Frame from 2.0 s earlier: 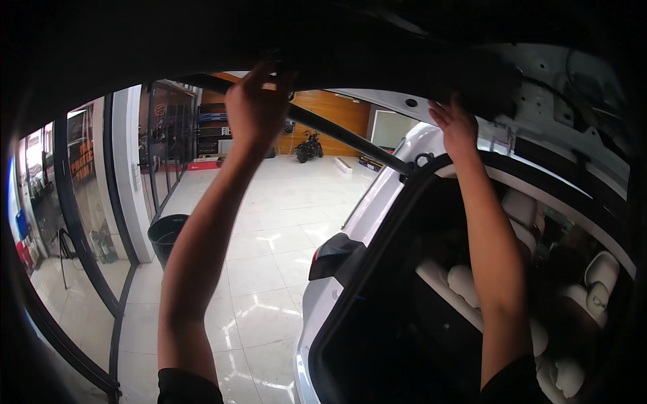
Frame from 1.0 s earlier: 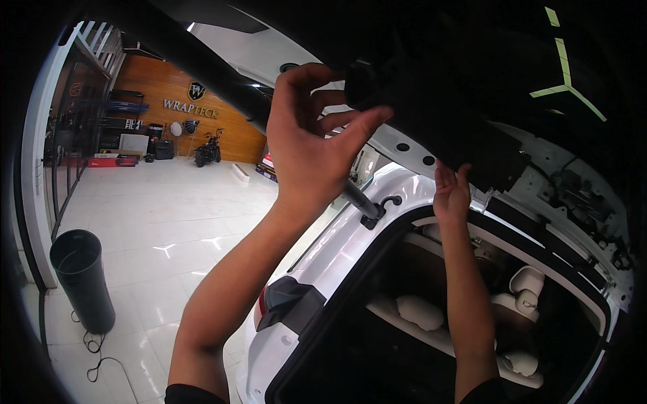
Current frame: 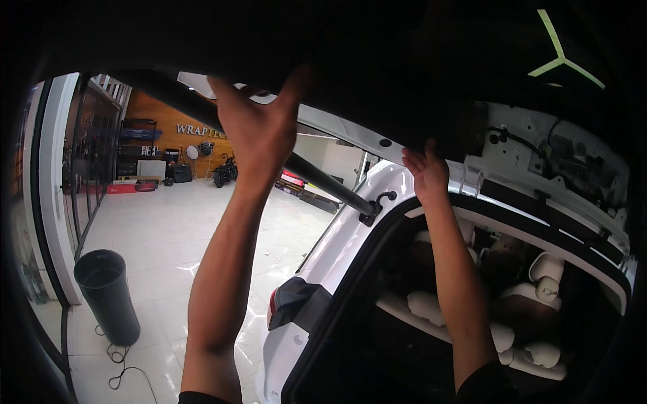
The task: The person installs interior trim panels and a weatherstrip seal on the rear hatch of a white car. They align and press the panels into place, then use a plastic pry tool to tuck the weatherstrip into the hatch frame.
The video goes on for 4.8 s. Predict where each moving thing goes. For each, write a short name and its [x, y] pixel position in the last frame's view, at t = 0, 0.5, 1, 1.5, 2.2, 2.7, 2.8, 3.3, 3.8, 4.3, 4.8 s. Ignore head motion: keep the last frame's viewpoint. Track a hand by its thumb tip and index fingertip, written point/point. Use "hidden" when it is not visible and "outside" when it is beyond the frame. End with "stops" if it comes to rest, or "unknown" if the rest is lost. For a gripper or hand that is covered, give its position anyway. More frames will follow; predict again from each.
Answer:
black curved plastic trim panel: [389, 101] [396, 112] [394, 111] [423, 109] [395, 107] [406, 113] [399, 116] [362, 94] [361, 90] [367, 91] [361, 83]
left hand: [308, 87]/[242, 45] [303, 70]/[289, 60] [304, 72]/[286, 61] [332, 72]/[275, 56] [327, 87]/[247, 74] [351, 95]/[275, 86] [360, 98]/[283, 91] [368, 91]/[300, 87] [376, 89]/[296, 85] stops
right hand: [427, 141]/[420, 140] [416, 136]/[407, 138] [408, 145]/[395, 165] [417, 15]/[393, 17] outside/[328, 7] [356, 20]/[338, 37] [372, 38]/[345, 51] [359, 81]/[370, 53] [391, 29]/[394, 16] [256, 237]/[268, 229] [284, 165]/[297, 155]

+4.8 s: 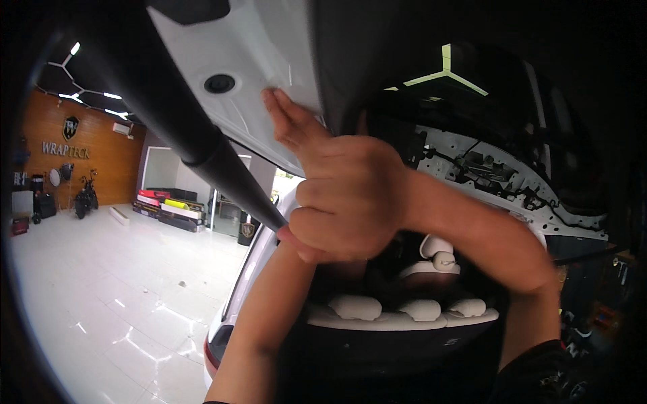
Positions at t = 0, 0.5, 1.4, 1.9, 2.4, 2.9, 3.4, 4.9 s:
black curved plastic trim panel: [366, 116] [384, 124] [347, 138] [343, 136] [330, 134] [357, 148] [366, 142] [355, 137]
left hand: [363, 125]/[277, 97] [339, 112]/[279, 82] [353, 158]/[339, 154] [345, 154]/[334, 155] [339, 162]/[343, 143] [360, 197]/[330, 171] [341, 165]/[338, 160] [338, 158]/[321, 161]
right hand: [289, 215]/[317, 203] [421, 61]/[419, 51] [392, 150]/[375, 162] [369, 148]/[367, 159] [351, 184]/[351, 184] [386, 155]/[378, 164] [437, 152]/[429, 168] [418, 101]/[408, 122]

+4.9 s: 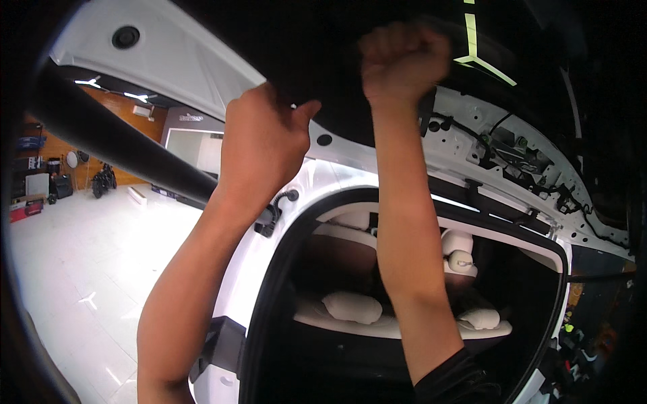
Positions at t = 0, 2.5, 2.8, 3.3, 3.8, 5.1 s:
left hand: [311, 108]/[288, 115] [248, 353]/[258, 346] outside outside outside outside
right hand: [428, 26]/[416, 55] [263, 398]/[261, 395] unknown

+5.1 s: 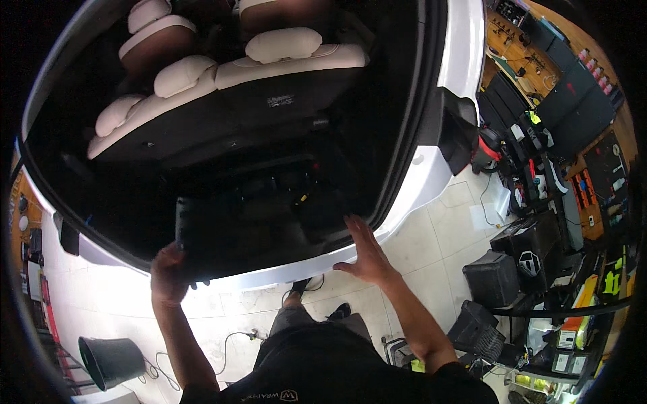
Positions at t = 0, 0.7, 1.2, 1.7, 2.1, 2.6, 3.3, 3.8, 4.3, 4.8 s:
black curved plastic trim panel: [258, 230] [382, 94] outside [460, 12] outside hidden hidden hidden hidden hidden
left hand: [185, 253]/[195, 245] [429, 213]/[396, 101] unknown
right hand: [339, 265]/[348, 220] [413, 227]/[427, 200] unknown

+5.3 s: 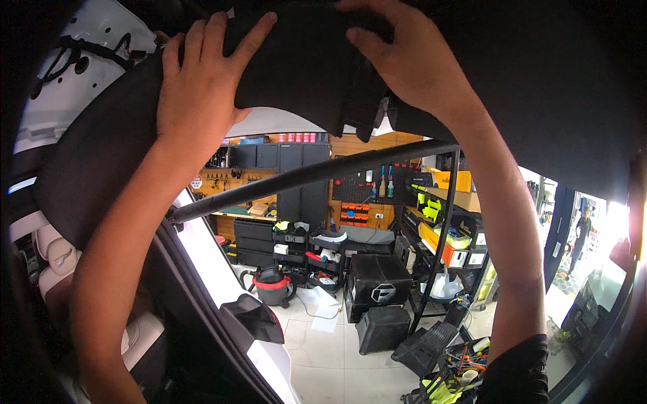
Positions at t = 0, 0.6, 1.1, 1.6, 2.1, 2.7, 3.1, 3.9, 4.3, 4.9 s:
black curved plastic trim panel: [167, 86] [166, 98] [246, 198] [216, 160] [216, 114] [238, 100] [238, 93] [248, 89] [249, 84] [255, 78]
left hand: [239, 96]/[278, 20] [242, 100]/[252, 14] [264, 129]/[178, 88] [148, 122]/[131, 112] [140, 126]/[130, 128] [159, 105]/[145, 104] [158, 97]/[148, 98] [147, 107]/[144, 112] [140, 99]/[135, 105] [155, 80]/[145, 89]
right hand: [359, 24]/[351, 7] [355, 4]/outside [261, 324]/[279, 248] [339, 176]/[342, 149] [417, 106]/[418, 72] [400, 128]/[407, 126] [394, 126]/[405, 119] [365, 144]/[371, 139] [362, 145]/[369, 142] [366, 139]/[379, 136]

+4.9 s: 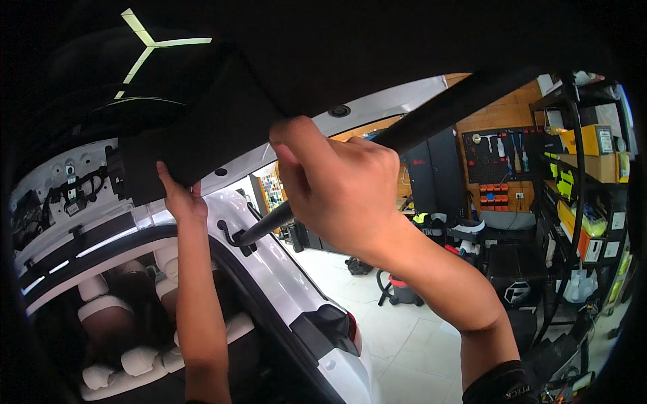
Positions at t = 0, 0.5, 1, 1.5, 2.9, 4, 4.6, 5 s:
black curved plastic trim panel: [197, 136] [223, 124] [204, 133] [226, 126] [205, 122] [221, 130] [219, 138] [212, 137]
left hand: [160, 162]/[171, 161] [176, 150]/[183, 157] [178, 148]/[187, 158] [182, 150]/[193, 159] [196, 140]/[223, 158] [206, 140]/[246, 122] [204, 143]/[254, 145] [180, 161]/[198, 159]
right hand: [292, 150]/[285, 144] [216, 209]/[215, 195] [159, 82]/[182, 82] [234, 249]/[239, 237] [238, 324]/[233, 316] [242, 127]/[276, 124] [235, 201]/[241, 192] [210, 172]/[221, 172]

